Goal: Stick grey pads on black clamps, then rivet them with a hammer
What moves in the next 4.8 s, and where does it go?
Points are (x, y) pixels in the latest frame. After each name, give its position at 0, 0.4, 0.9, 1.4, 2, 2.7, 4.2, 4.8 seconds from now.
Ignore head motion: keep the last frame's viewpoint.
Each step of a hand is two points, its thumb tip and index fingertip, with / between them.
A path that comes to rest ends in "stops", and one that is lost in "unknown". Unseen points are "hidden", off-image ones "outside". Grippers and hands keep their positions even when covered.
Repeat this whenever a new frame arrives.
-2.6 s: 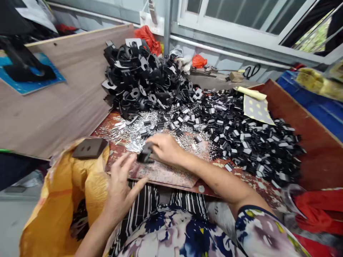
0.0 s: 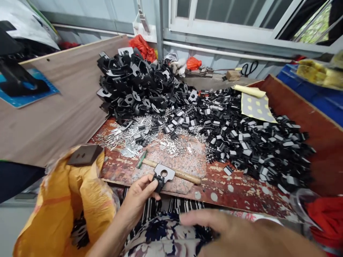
wooden-handled hammer: (174, 172) (174, 172) (174, 172) (174, 172) (174, 172) (174, 172) (159, 167) (153, 182)
black clamp plate with grey pad: (163, 175) (166, 174) (167, 177) (142, 172) (144, 173) (148, 177) (126, 198) (128, 184)
small black clamp jaw: (159, 181) (163, 180) (167, 186) (137, 180) (139, 183) (142, 186) hidden hidden
left hand: (161, 180)/(157, 186) (163, 181)/(159, 186) (172, 190)/(170, 199) (137, 176)/(133, 184) (141, 176)/(146, 181) (138, 180)/(142, 182) (119, 187)/(127, 184) (126, 176)/(128, 187)
right hand: (213, 211)/(197, 188) (191, 138)/(188, 139) (170, 197)/(170, 180) (158, 146)/(160, 150) (147, 185)/(135, 187) (166, 177)/(153, 180) (168, 170)/(170, 169) (165, 184)/(151, 173)

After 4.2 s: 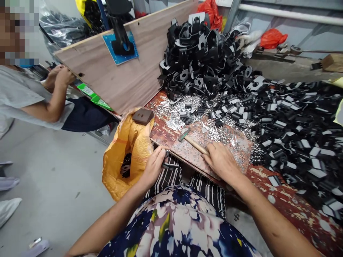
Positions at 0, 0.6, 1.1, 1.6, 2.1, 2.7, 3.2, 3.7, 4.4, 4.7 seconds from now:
wooden-handled hammer: (198, 147) (196, 157) (195, 150) (207, 157) stops
black clamp plate with grey pad: (168, 160) (170, 150) (161, 153) hidden hidden hidden hidden hidden hidden hidden
black clamp plate with grey pad: hidden hidden hidden hidden (226, 90) (199, 151) (205, 142) (214, 143) (197, 150) (197, 150)
small black clamp jaw: hidden hidden hidden hidden hidden (237, 107) (232, 120) (212, 147) (193, 153) (194, 153)
left hand: (166, 150)/(170, 150) (170, 143)/(169, 153) (158, 142)/(159, 145) (156, 147)/(153, 151) (181, 149)/(181, 154) (194, 150)/(193, 151) (204, 145)/(198, 151) (217, 148)/(212, 152) (194, 152)/(188, 158) (197, 155)/(189, 159)
right hand: (205, 153)/(208, 153) (205, 163)/(196, 149) (203, 158)/(198, 151) (203, 123)/(202, 127) (226, 97)/(220, 93) (237, 108)/(234, 107) (234, 122)/(228, 118) (217, 149)/(208, 139) (226, 136)/(223, 136) (250, 134)/(242, 132)

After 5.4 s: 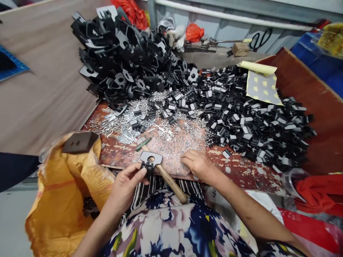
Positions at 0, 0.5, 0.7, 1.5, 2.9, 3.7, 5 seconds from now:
wooden-handled hammer: (165, 175) (165, 175) (165, 175) (165, 175) (165, 175) (159, 155) (154, 157)
black clamp plate with grey pad: (151, 161) (153, 164) (155, 169) (138, 167) (136, 157) (132, 172) hidden
small black clamp jaw: (147, 168) (155, 172) (157, 181) (130, 176) hidden hidden hidden
left hand: (148, 170)/(146, 173) (157, 174)/(149, 183) (160, 186)/(151, 194) (131, 177)/(128, 183) (131, 163)/(130, 170) (122, 167)/(131, 165) unknown
right hand: (186, 160)/(182, 163) (165, 174)/(162, 166) (161, 188)/(161, 177) (171, 151)/(166, 153) (126, 177)/(128, 182) (168, 159)/(168, 156) (158, 164)/(157, 159)

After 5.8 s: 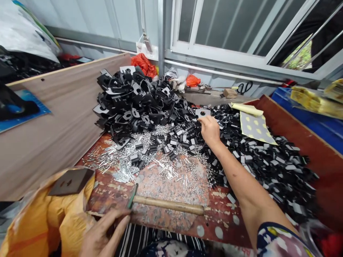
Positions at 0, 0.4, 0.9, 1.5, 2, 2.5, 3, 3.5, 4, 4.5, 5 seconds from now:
black clamp plate with grey pad: (203, 114) (150, 199) (150, 194) (163, 196) (170, 212) (155, 205) (164, 217) (164, 229) (152, 211) (138, 210) (132, 213)
small black clamp jaw: hidden hidden (192, 148) (187, 192) (169, 221) (153, 215) (166, 233) (165, 243) (145, 222) (126, 222) (129, 230)
left hand: (130, 217)/(132, 209) (156, 211)/(152, 220) (151, 207)/(151, 197) (163, 209)/(158, 221) (171, 226)/(172, 226) (157, 222)/(156, 219) (169, 237)/(162, 243) (165, 244)/outside (148, 219)/(140, 231) (121, 206)/(131, 211) (125, 212)/(131, 212)
right hand: (200, 122)/(195, 122) (179, 173)/(166, 176) (193, 150)/(188, 148) (189, 196)/(182, 193) (177, 216)/(165, 213) (183, 170)/(184, 172) (176, 236)/(179, 226) outside/(171, 234) (180, 179)/(177, 186) (160, 209)/(155, 216) (138, 224)/(131, 234)

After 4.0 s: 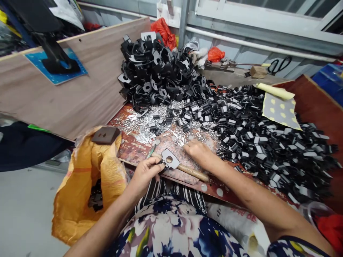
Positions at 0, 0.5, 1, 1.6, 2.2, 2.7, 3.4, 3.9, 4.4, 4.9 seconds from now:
wooden-handled hammer: (182, 168) (182, 168) (182, 168) (177, 163) (172, 159) (167, 157) (169, 155) (181, 160) stops
black clamp plate with grey pad: (169, 160) (161, 153) (157, 153) (153, 158) (144, 169) (144, 168) (97, 178) hidden hidden hidden
black clamp plate with grey pad: hidden hidden hidden hidden hidden hidden hidden (163, 92) (186, 120) (160, 151)
small black clamp jaw: (163, 166) (150, 161) (153, 166) (150, 163) hidden hidden hidden hidden hidden hidden
left hand: (166, 165)/(159, 171) (147, 148)/(153, 156) (150, 153)/(153, 157) (143, 158)/(147, 160) (139, 162)/(143, 167) (139, 160)/(142, 169) (95, 168)/(98, 171) (131, 172)/(131, 176) (157, 157)/(155, 140) (154, 158)/(156, 157)
right hand: (192, 148)/(189, 152) (177, 155)/(173, 159) (160, 163)/(155, 167) (160, 160)/(157, 166) (182, 163)/(181, 159) (181, 168)/(169, 157) (176, 156)/(173, 155) (168, 101)/(163, 95) (190, 120)/(185, 122) (188, 114)/(191, 114)

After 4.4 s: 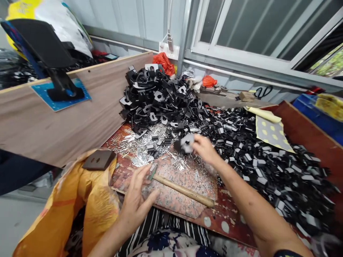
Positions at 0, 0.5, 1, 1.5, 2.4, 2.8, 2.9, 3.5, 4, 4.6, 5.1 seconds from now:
black clamp plate with grey pad: (185, 144) (158, 179) (166, 192) (163, 197) (178, 192) (175, 191) (174, 188) (174, 186) (179, 196) (173, 186) (166, 184)
small black clamp jaw: hidden (186, 137) (192, 152) (184, 178) (176, 198) (173, 201) (172, 198) (174, 201) (177, 211) (164, 195) (158, 195)
left hand: (155, 188)/(154, 168) (152, 189)/(154, 187) (162, 197)/(161, 202) (157, 203)/(158, 201) (181, 204)/(181, 205) (174, 205)/(175, 207) (171, 201)/(172, 204) (179, 208)/(175, 211) (184, 210)/(174, 219) (166, 189)/(167, 187) (159, 185)/(158, 186)
right hand: (189, 144)/(184, 146) (186, 136)/(189, 136) (193, 151)/(191, 152) (187, 177)/(184, 175) (183, 192)/(174, 190) (180, 206)/(170, 199) (184, 194)/(175, 188) (186, 196)/(190, 198) (186, 203)/(188, 205) (214, 165)/(208, 163) (206, 171)/(200, 171)

